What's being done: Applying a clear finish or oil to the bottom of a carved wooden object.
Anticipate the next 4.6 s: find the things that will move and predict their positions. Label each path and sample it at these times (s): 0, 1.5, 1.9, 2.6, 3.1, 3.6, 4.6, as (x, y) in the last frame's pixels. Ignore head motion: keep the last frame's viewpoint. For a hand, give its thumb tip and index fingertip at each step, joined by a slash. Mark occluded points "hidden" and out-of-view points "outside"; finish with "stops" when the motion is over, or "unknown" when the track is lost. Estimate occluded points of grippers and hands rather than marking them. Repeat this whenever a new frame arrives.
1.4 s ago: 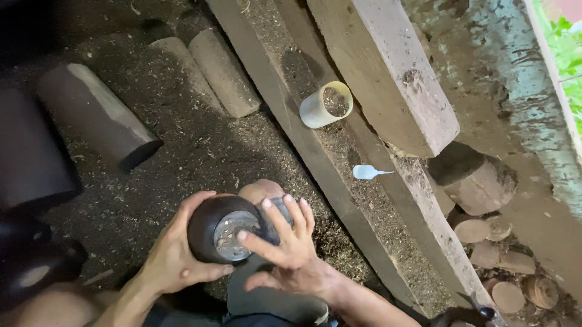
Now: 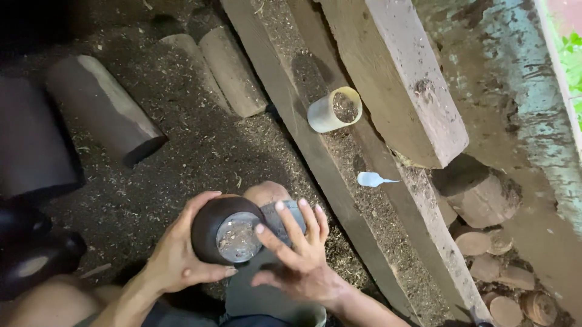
dark carved wooden vase: (228, 231) (234, 236) (235, 237) stops
right hand: (250, 285)/(258, 230) (245, 294)/(249, 231) (247, 297)/(247, 236) (254, 311)/(251, 253) (257, 319)/(248, 259) (261, 294)/(261, 233) (252, 295)/(248, 236)

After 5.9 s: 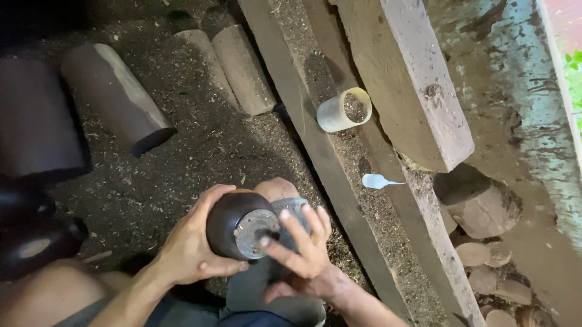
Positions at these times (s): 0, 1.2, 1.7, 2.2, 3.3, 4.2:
right hand: (263, 303)/(264, 241) (259, 304)/(257, 252) (262, 304)/(257, 253) (265, 299)/(262, 253) (350, 112)/(350, 98) (265, 272)/(263, 245)

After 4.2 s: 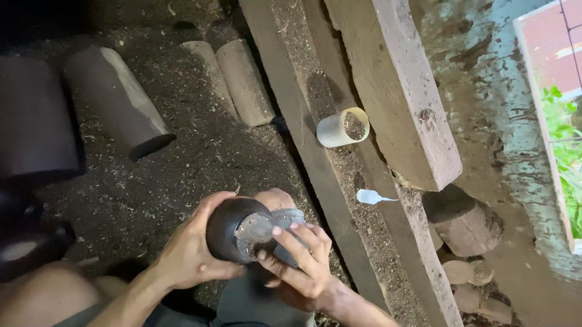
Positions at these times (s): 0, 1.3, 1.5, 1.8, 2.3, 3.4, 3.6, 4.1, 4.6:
right hand: (263, 281)/(263, 254) (278, 295)/(279, 254) (261, 297)/(262, 257) (270, 317)/(265, 268) (256, 299)/(256, 253) (267, 293)/(272, 238) (263, 300)/(264, 240) (267, 303)/(265, 244) (273, 301)/(269, 242)

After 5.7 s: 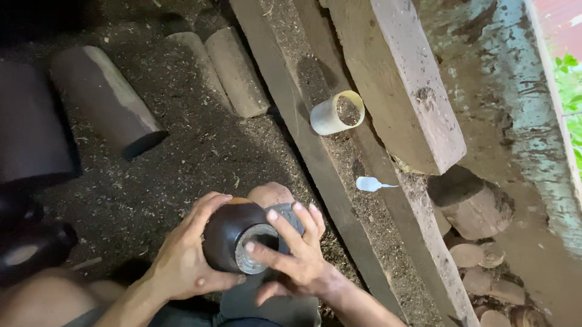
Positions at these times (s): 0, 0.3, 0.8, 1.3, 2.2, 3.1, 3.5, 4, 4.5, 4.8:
right hand: (258, 305)/(254, 249) (264, 299)/(260, 236) (253, 295)/(252, 240) (260, 306)/(258, 244) (268, 304)/(266, 240) (268, 307)/(260, 251) (257, 311)/(253, 255) (253, 317)/(248, 256) (259, 317)/(256, 254) (249, 303)/(243, 246)

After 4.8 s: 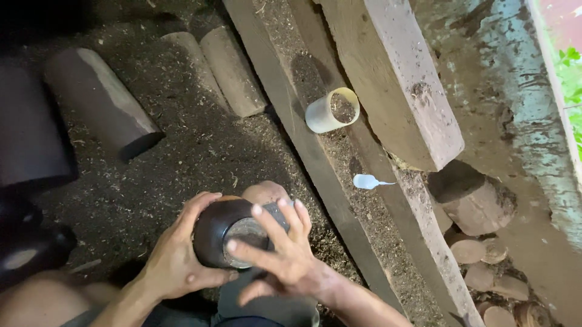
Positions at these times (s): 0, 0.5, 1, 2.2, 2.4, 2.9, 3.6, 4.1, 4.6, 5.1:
small white squeeze bottle with nozzle: (366, 182) (366, 182) (366, 182) (366, 182) (365, 182) (356, 208) (316, 255) (309, 256) (307, 254) (308, 242)
right hand: (244, 305)/(237, 248) (244, 304)/(242, 243) (253, 296)/(256, 239) (360, 201)/(385, 195) (358, 191)/(377, 191) (353, 211)/(368, 202) (331, 270)/(328, 237) (320, 268)/(322, 236) (321, 265)/(322, 236) (326, 253)/(325, 229)

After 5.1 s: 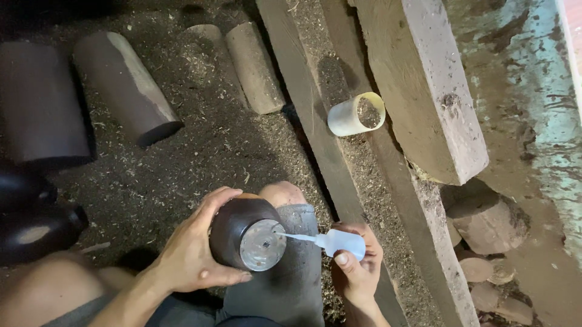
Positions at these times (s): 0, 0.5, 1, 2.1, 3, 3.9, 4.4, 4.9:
small white squeeze bottle with nozzle: (341, 243) (344, 242) (328, 239) (346, 245) (333, 260) (341, 249) (343, 248) (341, 242)
right hand: (342, 257)/(341, 233) (345, 254)/(342, 229) (327, 253)/(327, 230) (350, 257)/(343, 238) (336, 273)/(330, 251) (346, 259)/(337, 240) (347, 259)/(339, 242) (347, 252)/(337, 236)

